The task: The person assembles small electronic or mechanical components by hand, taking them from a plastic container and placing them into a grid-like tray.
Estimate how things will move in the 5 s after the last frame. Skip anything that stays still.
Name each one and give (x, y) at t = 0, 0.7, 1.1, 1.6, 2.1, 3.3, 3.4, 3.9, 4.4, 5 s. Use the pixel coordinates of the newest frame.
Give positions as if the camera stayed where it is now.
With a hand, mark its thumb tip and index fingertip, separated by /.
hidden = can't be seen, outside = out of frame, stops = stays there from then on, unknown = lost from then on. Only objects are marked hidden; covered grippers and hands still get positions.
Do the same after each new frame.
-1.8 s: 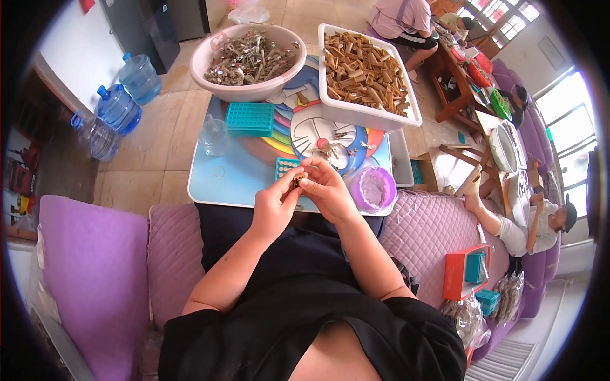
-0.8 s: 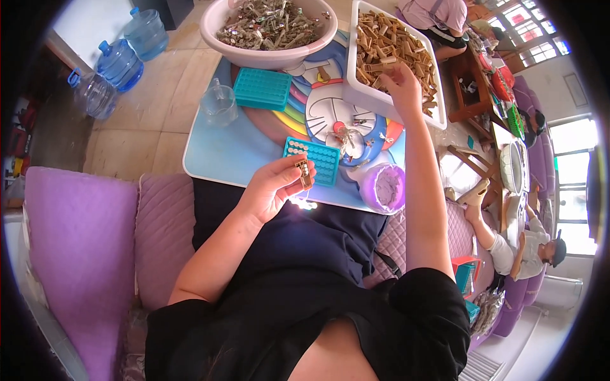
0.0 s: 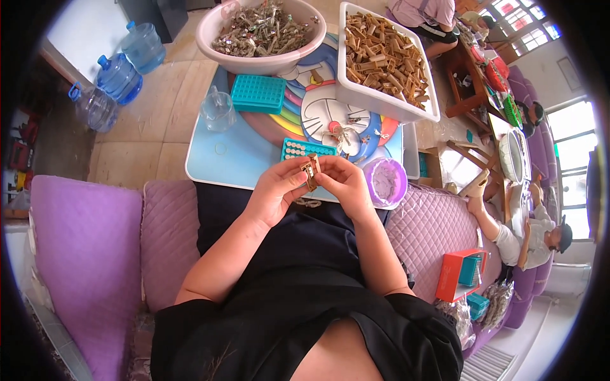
brown plastic casing with LED wire: (310, 177) (311, 175) (313, 177) (312, 179) (310, 187) (319, 190) (320, 192) (316, 189) (311, 198) (306, 192)
brown plastic cover half: (315, 164) (315, 173) (315, 175) (314, 177) (312, 186) (321, 189) (321, 191) (317, 189) (312, 197) (307, 190)
left hand: (302, 172)/(307, 159) (307, 179)/(309, 162) (310, 185)/(313, 166) (315, 184)/(318, 171) (316, 195)/(317, 177) (321, 201)/(325, 180) (325, 204)/(328, 183) (321, 198)/(322, 182) (325, 207)/(323, 197) (319, 198)/(316, 196)
right hand: (317, 176)/(316, 162) (311, 190)/(318, 174) (310, 191)/(318, 177) (306, 193)/(310, 188) (318, 198)/(318, 168) (321, 195)/(328, 169) (320, 198)/(321, 171) (332, 185)/(327, 173) (377, 183)/(380, 173) (384, 175)/(386, 170)

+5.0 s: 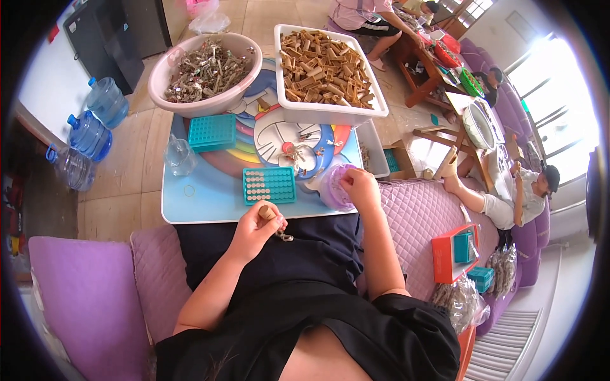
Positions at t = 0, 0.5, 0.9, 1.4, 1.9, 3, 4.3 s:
brown plastic casing with LED wire: (268, 214) (285, 208) (293, 210) (285, 211) (284, 210) (280, 212) (390, 155)
brown plastic cover half: (268, 212) (286, 207) (294, 209) (286, 210) (285, 210) (281, 211) (390, 155)
left hand: (281, 217)/(278, 216) (289, 215)/(296, 213) (296, 217)/(306, 212) (293, 217)/(293, 213) (290, 215)/(293, 211) (282, 217)/(289, 215) (301, 234)/(312, 230)
right hand: (345, 181)/(346, 176) (333, 195)/(333, 192) (306, 212)/(308, 206) (296, 215)/(297, 210) (298, 214)/(297, 203) (292, 216)/(290, 206) (400, 153)/(393, 156)

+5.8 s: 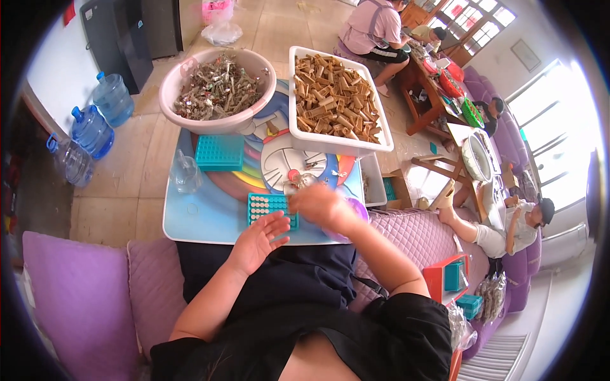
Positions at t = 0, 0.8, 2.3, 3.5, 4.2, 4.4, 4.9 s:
brown plastic casing with LED wire: hidden (258, 230) (281, 231) (279, 223) (279, 225) (279, 226) (265, 234)
left hand: (269, 220)/(283, 216) (254, 220)/(263, 220) (282, 239)/(286, 218) (277, 224)/(282, 210) (266, 218)/(272, 213) (269, 221)/(270, 213) (266, 236)/(256, 232)
right hand: (308, 208)/(299, 202) (336, 164)/(336, 161) (290, 236)/(289, 235) (294, 239)/(296, 208) (289, 234)/(293, 232) (287, 233)/(291, 233) (281, 231)/(282, 227)

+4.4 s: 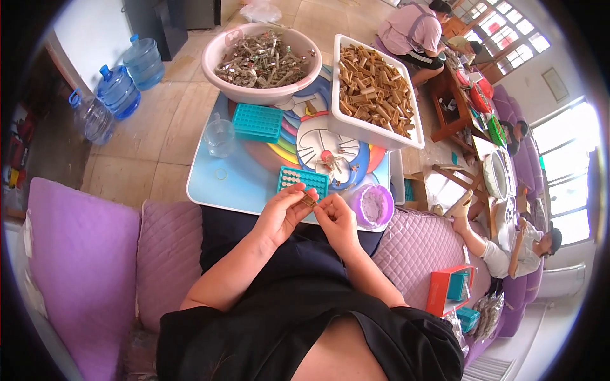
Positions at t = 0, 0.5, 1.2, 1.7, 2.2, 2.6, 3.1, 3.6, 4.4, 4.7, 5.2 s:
brown plastic casing with LED wire: (309, 201) (291, 208) (279, 206) (285, 204) (291, 211) (296, 215) (294, 218) (282, 212) (298, 209) stops
left hand: (300, 194)/(302, 187) (291, 211)/(283, 204) (278, 207)/(271, 202) (279, 199)/(285, 191) (286, 206)/(293, 196) (291, 208)/(298, 199) (291, 209)/(297, 201) (278, 203)/(285, 197) (296, 207)/(301, 199) stops
right hand: (316, 209)/(320, 210) (308, 207)/(308, 204) (299, 177)/(300, 171) (300, 180)/(301, 173) (299, 210)/(299, 203) (304, 211)/(304, 201) (302, 211)/(302, 203) (305, 193)/(305, 185) (302, 206)/(303, 199) stops

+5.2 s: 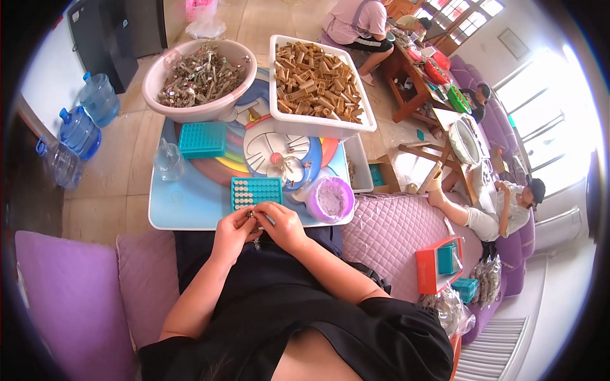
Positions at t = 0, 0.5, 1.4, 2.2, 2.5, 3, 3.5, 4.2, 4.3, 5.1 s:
brown plastic casing with LED wire: (252, 216) (247, 223) (248, 222) (251, 213) (250, 212) (244, 219) (245, 221) (264, 212) (266, 215) (261, 216)
brown plastic cover half: hidden hidden hidden hidden hidden hidden hidden (267, 199) (268, 202) (262, 213)
left hand: (252, 217)/(256, 207) (254, 223)/(253, 207) (242, 222)/(248, 210) (240, 211)/(248, 200) (237, 208)/(246, 197) (230, 216)/(241, 204) (235, 218)/(245, 209) (256, 211)/(262, 198) (260, 213)/(266, 200) (265, 223)/(266, 204)
right hand: (258, 216)/(258, 210) (257, 219)/(257, 214) (254, 218)/(247, 213) (260, 225)/(257, 206) (262, 227)/(252, 212) (318, 115)/(316, 111) (297, 108)/(308, 102) (273, 211)/(270, 193) (274, 213)/(272, 197) (269, 227)/(270, 211)

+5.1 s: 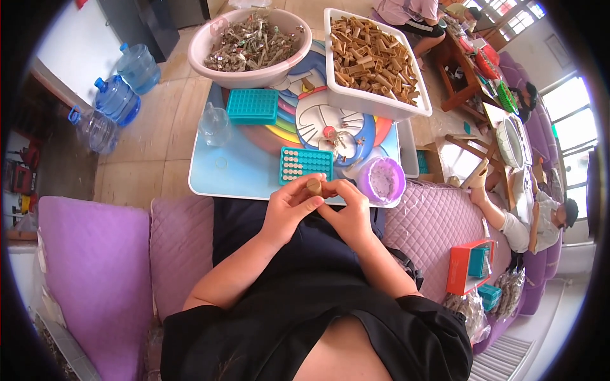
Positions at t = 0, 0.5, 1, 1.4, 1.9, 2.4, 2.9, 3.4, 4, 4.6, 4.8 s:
brown plastic casing with LED wire: (313, 189) (310, 192) (320, 204) (314, 198) (315, 203) (323, 208) (305, 210) (307, 201) (312, 196) stops
brown plastic cover half: (315, 186) (311, 189) (322, 202) (316, 196) (315, 200) (324, 206) (305, 209) (307, 199) (313, 195) stops
left hand: (317, 196)/(319, 177) (317, 198)/(317, 180) (324, 210)/(326, 191) (319, 203)/(318, 186) (318, 211)/(316, 192) (323, 212)/(327, 198) (319, 211)/(317, 204) (323, 208)/(320, 209) (313, 197)/(328, 185) (322, 203)/(327, 189) (323, 206)/(319, 188)
right hand: (320, 201)/(322, 185) (312, 204)/(311, 188) (318, 220)/(321, 180) (312, 204)/(314, 178) (327, 219)/(328, 194) (317, 211)/(315, 192) (382, 176)/(382, 169) (378, 175)/(379, 170) (340, 193)/(338, 185) (332, 198)/(334, 192) (331, 198)/(330, 192)

